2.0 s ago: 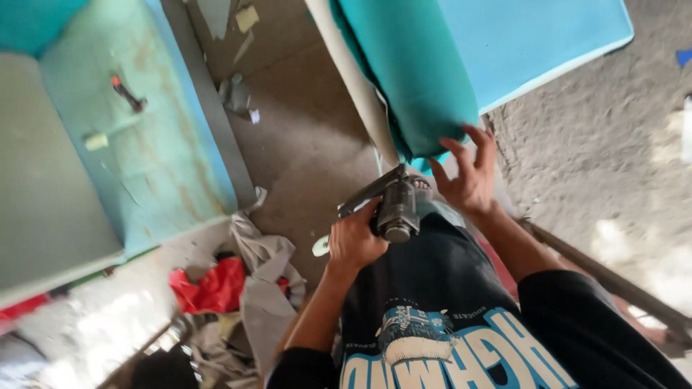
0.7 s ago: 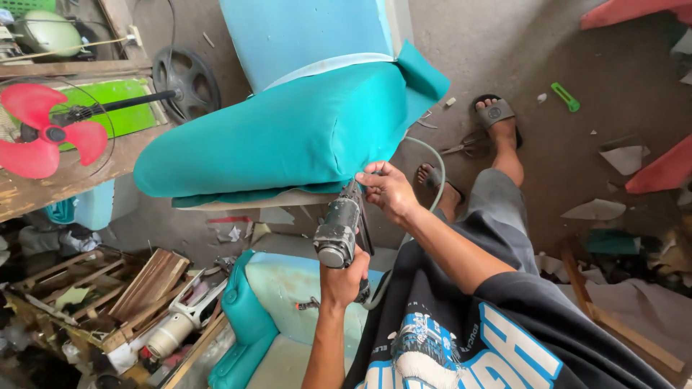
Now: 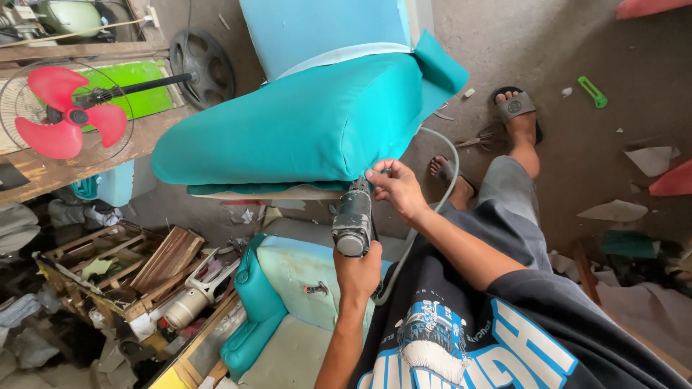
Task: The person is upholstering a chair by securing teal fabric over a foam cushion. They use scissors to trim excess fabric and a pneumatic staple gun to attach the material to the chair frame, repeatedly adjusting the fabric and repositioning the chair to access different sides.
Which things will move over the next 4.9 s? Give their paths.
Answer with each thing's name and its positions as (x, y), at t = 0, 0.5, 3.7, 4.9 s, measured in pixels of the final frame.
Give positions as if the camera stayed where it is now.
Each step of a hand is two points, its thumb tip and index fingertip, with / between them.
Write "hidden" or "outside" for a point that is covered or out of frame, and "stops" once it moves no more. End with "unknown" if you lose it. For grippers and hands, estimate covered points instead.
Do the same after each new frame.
pneumatic staple gun: (355, 219) (384, 251) hidden hidden
scissors with maroon handles: hidden hidden (448, 211) (359, 238)
teal upholstery fabric: (308, 124) (267, 138) (267, 138) (262, 146)
left hand: (371, 248)/(373, 264) (382, 273)/(382, 284) (454, 235)/(450, 223) (362, 282)/(356, 273)
right hand: (366, 173)/(375, 170) (356, 169)/(333, 178) unknown

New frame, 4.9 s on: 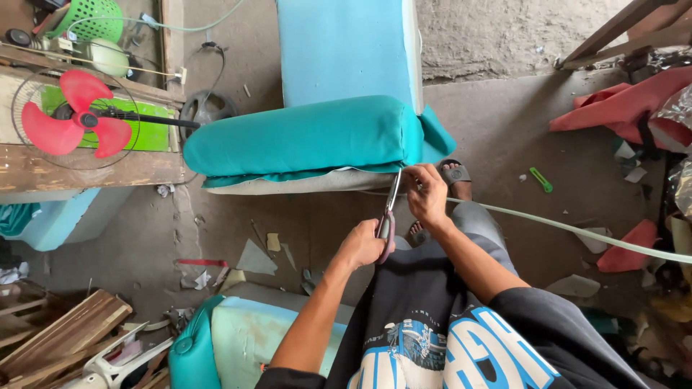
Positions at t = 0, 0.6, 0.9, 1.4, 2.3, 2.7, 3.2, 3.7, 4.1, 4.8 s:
pneumatic staple gun: hidden hidden hidden hidden hidden outside outside outside (624, 177) (358, 159)
scissors with maroon handles: (388, 217) (388, 215) (387, 211) (387, 211) (382, 215) (411, 219) outside outside outside hidden
teal upholstery fabric: (311, 138) (310, 139) (310, 139) (310, 138) (313, 137) (309, 138) (309, 138) (309, 138) (309, 138) (295, 130)
left hand: (393, 247)/(386, 244) (403, 247)/(394, 244) (400, 245)/(393, 239) (390, 238)/(382, 236) (377, 239)/(373, 238) (413, 239)/(399, 228) outside/(689, 166) outside outside/(686, 152) (391, 161)/(387, 149)
right hand: (407, 172)/(403, 171) (408, 175)/(404, 175) (407, 177)/(404, 178) (409, 177)/(406, 178) (403, 181)/(399, 185) (409, 227)/(406, 223) (516, 253)/(514, 252) (615, 308)/(623, 317) (558, 218)/(565, 220) (406, 154)/(408, 148)

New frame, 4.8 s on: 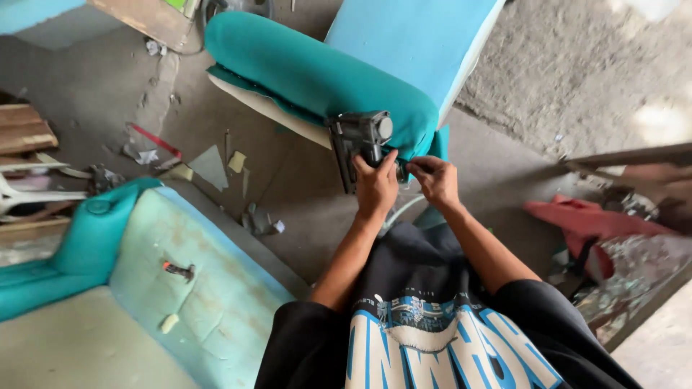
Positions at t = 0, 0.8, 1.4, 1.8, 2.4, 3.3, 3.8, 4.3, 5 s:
pneumatic staple gun: (360, 143) (357, 159) (326, 176) (348, 202) (350, 201) (358, 225) (361, 195) (400, 163) (374, 160)
teal upholstery fabric: (322, 81) (324, 83) (321, 88) (324, 94) (338, 103) (355, 98) (355, 98) (351, 91) (316, 63)
left hand: (392, 165)/(394, 153) (374, 178)/(382, 174) (335, 194)/(311, 187) (364, 215)/(351, 229) (377, 213)/(374, 217) (381, 235)/(380, 245) (389, 205)/(384, 202) (426, 161)/(410, 165) (404, 143)/(399, 153)
right hand: (407, 167)/(411, 162) (399, 161)/(413, 171) (406, 170)/(412, 172) (397, 176)/(397, 192) (383, 178)/(379, 200) (401, 166)/(388, 166) (404, 160)/(407, 158) (407, 156)/(407, 153) (404, 135)/(404, 133)

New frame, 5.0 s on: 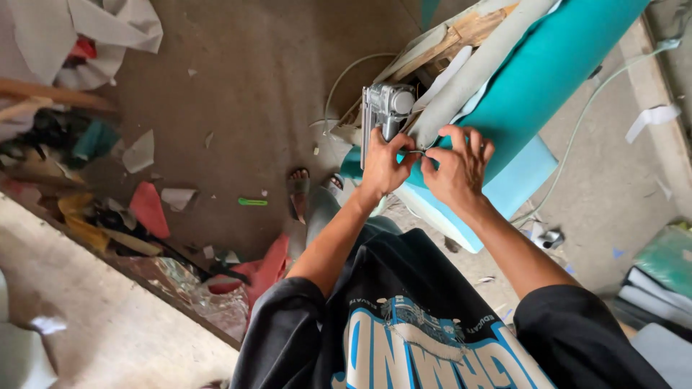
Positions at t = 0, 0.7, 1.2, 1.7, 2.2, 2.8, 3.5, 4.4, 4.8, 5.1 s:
pneumatic staple gun: (386, 111) (385, 109) (368, 129) (374, 134) (379, 132) (377, 131) (376, 126) (382, 138) stops
teal upholstery fabric: (546, 81) (545, 63) (548, 59) (549, 58) (549, 54) (551, 53) (550, 54) (546, 57) (540, 59) (539, 60)
left hand: (418, 154)/(411, 148) (428, 150)/(416, 143) (428, 150)/(403, 144) (429, 149)/(411, 147) (427, 150)/(424, 143) (422, 148)/(421, 145) (431, 144)/(416, 138) (433, 141)/(430, 150) stops
right hand: (429, 158)/(433, 158) (437, 150)/(445, 142) (439, 142)/(442, 129) (443, 139)/(439, 134) (439, 133)/(434, 137) (440, 136)/(433, 136) (435, 136)/(437, 130) (432, 137)/(426, 135) stops

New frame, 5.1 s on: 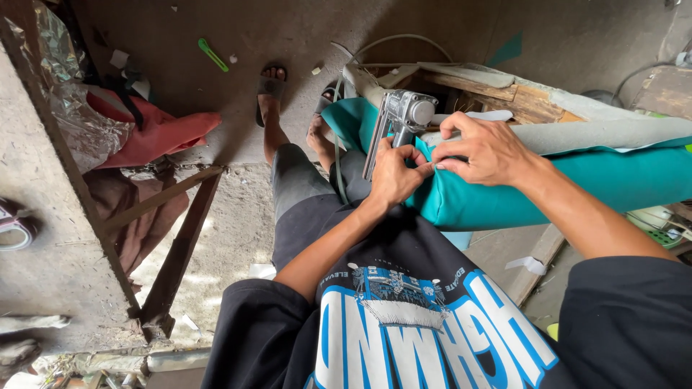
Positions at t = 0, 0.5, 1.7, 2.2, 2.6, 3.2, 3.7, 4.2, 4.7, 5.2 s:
pneumatic staple gun: (401, 120) (402, 116) (439, 84) (468, 101) (474, 96) (479, 107) (474, 107) (468, 100) (469, 68) outside
teal upholstery fabric: (562, 182) (561, 181) (547, 190) (530, 186) (532, 190) (494, 188) (497, 187) (489, 175) (505, 176) (552, 170)
left hand: (435, 165)/(425, 166) (434, 166)/(427, 162) (415, 160)/(427, 133) (414, 138)/(426, 142) (414, 123)/(424, 140) (416, 137)/(426, 148) (414, 142)/(428, 152) (410, 135)/(418, 140) (420, 80)/(441, 93) outside
right hand: (438, 165)/(438, 161) (439, 162)/(447, 148) (435, 164)/(433, 165) (420, 159)/(447, 214) (422, 149)/(437, 211) (434, 164)/(441, 156) (428, 159)/(427, 175) (412, 147)/(405, 143) (418, 141)/(411, 138) (413, 138)/(407, 140)

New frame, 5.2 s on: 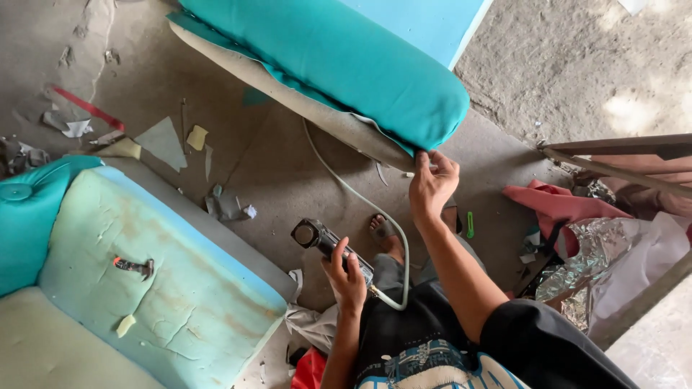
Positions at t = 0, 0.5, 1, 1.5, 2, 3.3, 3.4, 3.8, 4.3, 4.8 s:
pneumatic staple gun: (327, 244) (337, 220) (392, 190) (407, 172) (412, 170) (399, 202) (405, 221) (464, 215) (449, 193) (445, 189)
teal upholstery fabric: (330, 65) (331, 56) (338, 61) (351, 64) (356, 70) (413, 87) stops
left hand: (352, 255)/(346, 239) (355, 236)/(327, 228) (399, 217)/(393, 221) (411, 195)/(407, 203) (414, 195)/(415, 200) (428, 228)/(424, 240) (438, 239)/(433, 250) (477, 222)/(458, 203) (468, 201)/(446, 188) (461, 195)/(441, 185)
right hand: (422, 154)/(425, 153) (425, 153)/(427, 157) (411, 158)/(416, 166) (407, 160)/(412, 164) (414, 161)/(412, 167) (466, 153)/(476, 128) (469, 148)/(462, 126) (442, 151)/(426, 145) (439, 143)/(434, 136) (433, 143)/(435, 136)

